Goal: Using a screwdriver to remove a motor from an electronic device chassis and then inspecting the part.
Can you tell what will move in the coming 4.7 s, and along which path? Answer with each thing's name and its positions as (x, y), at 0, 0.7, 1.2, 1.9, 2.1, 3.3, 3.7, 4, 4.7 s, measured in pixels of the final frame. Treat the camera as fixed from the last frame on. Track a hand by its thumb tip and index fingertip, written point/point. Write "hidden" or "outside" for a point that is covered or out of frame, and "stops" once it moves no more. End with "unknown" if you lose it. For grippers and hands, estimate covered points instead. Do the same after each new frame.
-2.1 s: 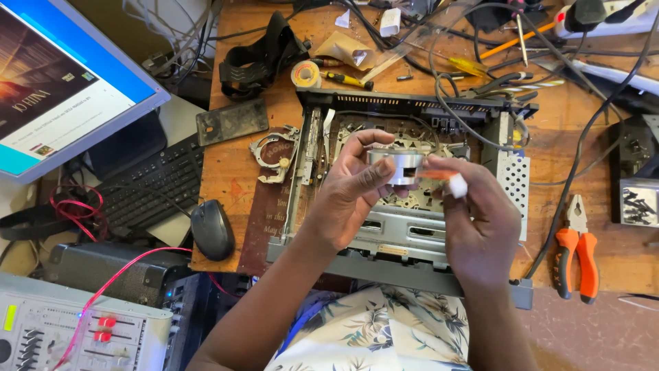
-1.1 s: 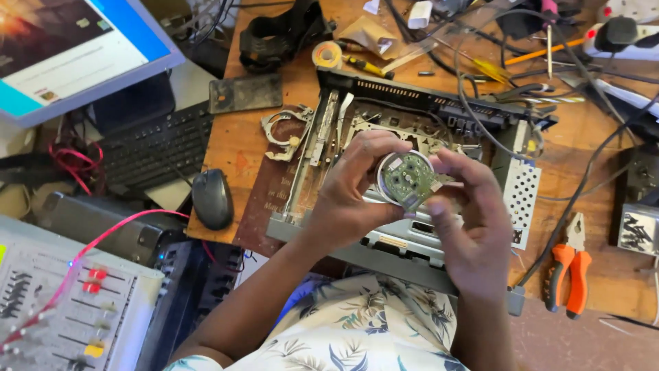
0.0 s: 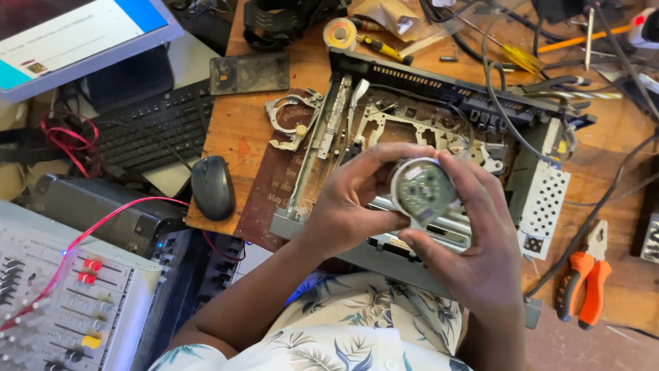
silver cylindrical drum motor with ribbon cable: (423, 190) (475, 198) (458, 193) (472, 199) (485, 204) (469, 204) (465, 201) (461, 193) (457, 194)
ring-shaped metal mounting bracket: (293, 118) (293, 118) (293, 118) (298, 119) (298, 117) (310, 116) (413, 162) (431, 192) (424, 186)
left hand: (414, 221)/(422, 155) (339, 139)/(348, 135) (298, 127)/(277, 102) (287, 114)/(265, 127) (291, 114)/(274, 98) (307, 108)/(289, 94) (398, 154)/(397, 139) (418, 190)/(442, 164) (416, 186)/(433, 158)
right hand: (403, 232)/(445, 155) (464, 195)/(484, 164) (444, 228)/(471, 158) (469, 240)/(479, 164) (466, 253)/(485, 165) (446, 240)/(468, 163) (431, 229)/(477, 171) (427, 218)/(474, 165) (423, 211)/(475, 160)

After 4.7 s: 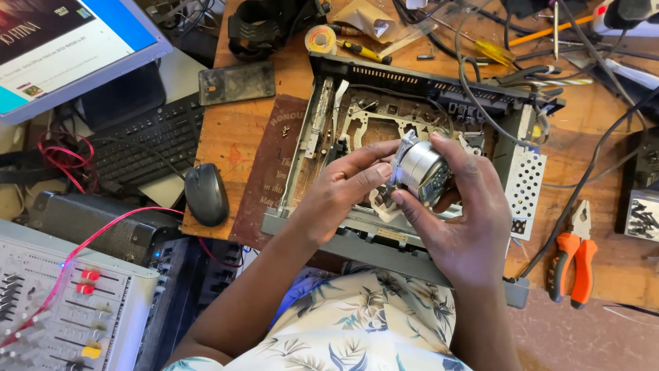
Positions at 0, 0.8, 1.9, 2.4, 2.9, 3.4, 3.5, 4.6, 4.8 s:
silver cylindrical drum motor with ribbon cable: (424, 172) (425, 171) (417, 171) (423, 187) (439, 198) (447, 189) (451, 190) (443, 188) (443, 188)
ring-shaped metal mounting bracket: (397, 170) (403, 174) (402, 168) (409, 186) (427, 202) (436, 194) stops
left hand: (387, 169)/(404, 143) (392, 187)/(408, 150) (402, 205)/(407, 144) (417, 226)/(405, 152) (428, 246)/(426, 156) (442, 235)/(425, 138) (440, 234)/(425, 144) (438, 235)/(440, 133) (440, 237)/(433, 128)
right hand: (395, 192)/(437, 139) (402, 192)/(442, 138) (423, 200)/(433, 146) (422, 233)/(440, 153) (442, 240)/(448, 150) (444, 234)/(463, 145) (445, 233)/(468, 144) (449, 235)/(460, 148) (445, 233)/(458, 148)

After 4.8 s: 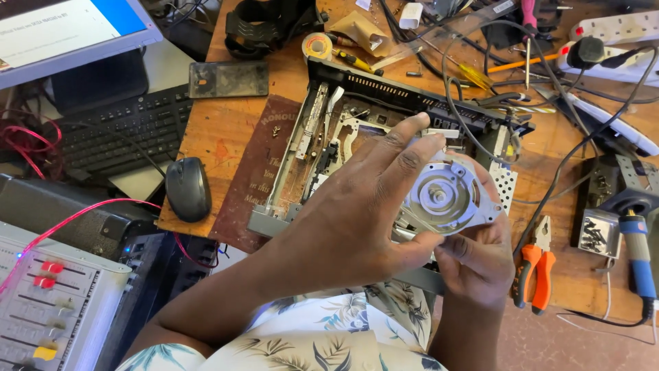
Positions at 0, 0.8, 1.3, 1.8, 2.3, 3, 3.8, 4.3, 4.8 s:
silver cylindrical drum motor with ribbon cable: (440, 196) (442, 190) (439, 193) (436, 194) (435, 198) (432, 194) (426, 185) stops
ring-shaped metal mounting bracket: (443, 198) (448, 192) (445, 194) (441, 194) (436, 201) (438, 197) (421, 182) (415, 180) (417, 186)
left hand: (438, 239)/(441, 138) (448, 236)/(444, 135) (436, 232)/(451, 138) (430, 232)/(447, 143) (422, 239)/(452, 151) (427, 232)/(446, 141) (410, 220)/(420, 144) (407, 214)/(409, 141) (414, 226)/(410, 141)
right hand: (442, 237)/(453, 160) (426, 231)/(461, 148) (433, 233)/(458, 150) (434, 235)/(456, 154) (430, 236)/(454, 158) (430, 236)/(458, 163) (437, 215)/(463, 159) (409, 232)/(445, 164) (441, 226)/(457, 175)

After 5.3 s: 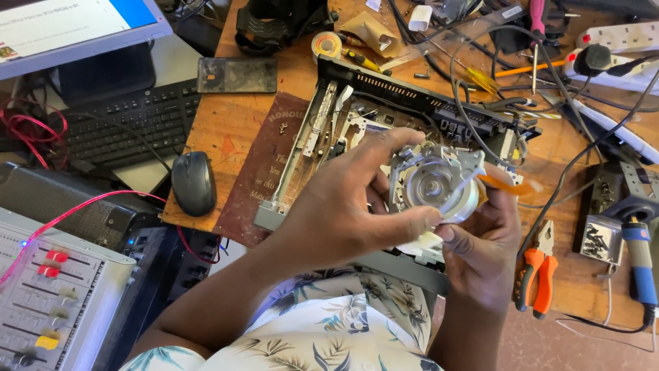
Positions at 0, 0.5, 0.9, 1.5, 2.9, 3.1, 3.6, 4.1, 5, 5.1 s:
silver cylindrical drum motor with ribbon cable: (439, 189) (445, 187) (441, 187) (461, 191) (467, 192) (467, 192) (458, 187) (468, 191) (459, 188) (459, 189)
ring-shaped metal mounting bracket: (427, 181) (397, 172) (402, 185) (397, 183) (396, 174) (398, 173) (392, 168) (385, 163) (391, 174) (391, 171)
left hand: (428, 218)/(422, 140) (376, 172)/(411, 148) (388, 191)/(416, 153) (373, 191)/(404, 155) (372, 178)/(410, 152) (375, 178)/(412, 156) (370, 172)/(404, 152) (353, 163)/(397, 148) (366, 187)/(397, 152) (366, 182)/(397, 152)
right hand: (443, 231)/(479, 166) (445, 213)/(482, 170) (448, 214)/(472, 166) (494, 219)/(476, 165) (493, 224)/(492, 162) (493, 224)/(495, 168) (501, 202)/(484, 164) (475, 229)/(480, 168) (467, 224)/(479, 165) (443, 232)/(478, 165)

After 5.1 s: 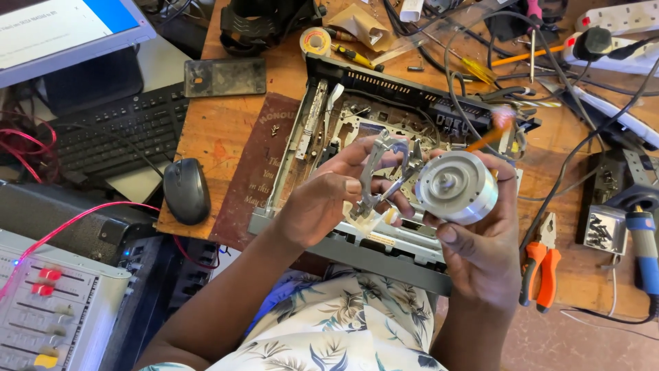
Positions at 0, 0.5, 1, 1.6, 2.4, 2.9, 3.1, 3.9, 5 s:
silver cylindrical drum motor with ribbon cable: (456, 188) (442, 189) (426, 178) (425, 184) (450, 189) (457, 191) (457, 191) (463, 192) (458, 189)
ring-shaped metal mounting bracket: (385, 172) (395, 180) (402, 186) (403, 185) (426, 188) (436, 188) (436, 189) (422, 187) (418, 187)
left hand: (358, 186)/(391, 151) (375, 198)/(403, 142) (389, 201)/(411, 152) (391, 197)/(411, 151) (416, 209)/(422, 153) (426, 214)/(429, 150) (425, 214)/(430, 150) (409, 207)/(419, 149) (408, 205)/(423, 151)
right hand: (441, 234)/(475, 162) (458, 202)/(454, 160) (415, 209)/(440, 162) (425, 211)/(434, 167) (467, 202)/(437, 166) (495, 207)/(449, 218) (495, 210)/(447, 207) (505, 200)/(449, 199) (497, 199)/(447, 192)

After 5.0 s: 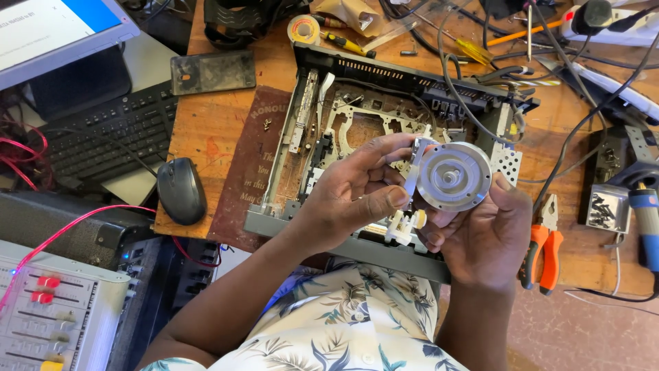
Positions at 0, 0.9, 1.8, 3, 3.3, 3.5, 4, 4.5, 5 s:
silver cylindrical drum motor with ribbon cable: (454, 177) (449, 177) (436, 171) stops
ring-shaped metal mounting bracket: (412, 177) (408, 176) (391, 170) (402, 170) (404, 171) (406, 171) (405, 173) (407, 177) (410, 175)
left hand: (402, 197)/(415, 139) (395, 194)/(410, 139) (376, 177)/(392, 135) (389, 183)/(406, 139) (393, 187)/(407, 141) (395, 191)/(408, 143) (395, 188)/(409, 141) (397, 194)/(407, 145) (398, 195)/(405, 144)
right hand: (494, 186)/(443, 181) (489, 186)/(441, 179) (462, 186)/(427, 156) (466, 177)/(430, 162) (466, 177)/(431, 164) (466, 178)/(429, 162) (472, 178)/(429, 162) (483, 172)/(442, 187) (471, 175)/(429, 159)

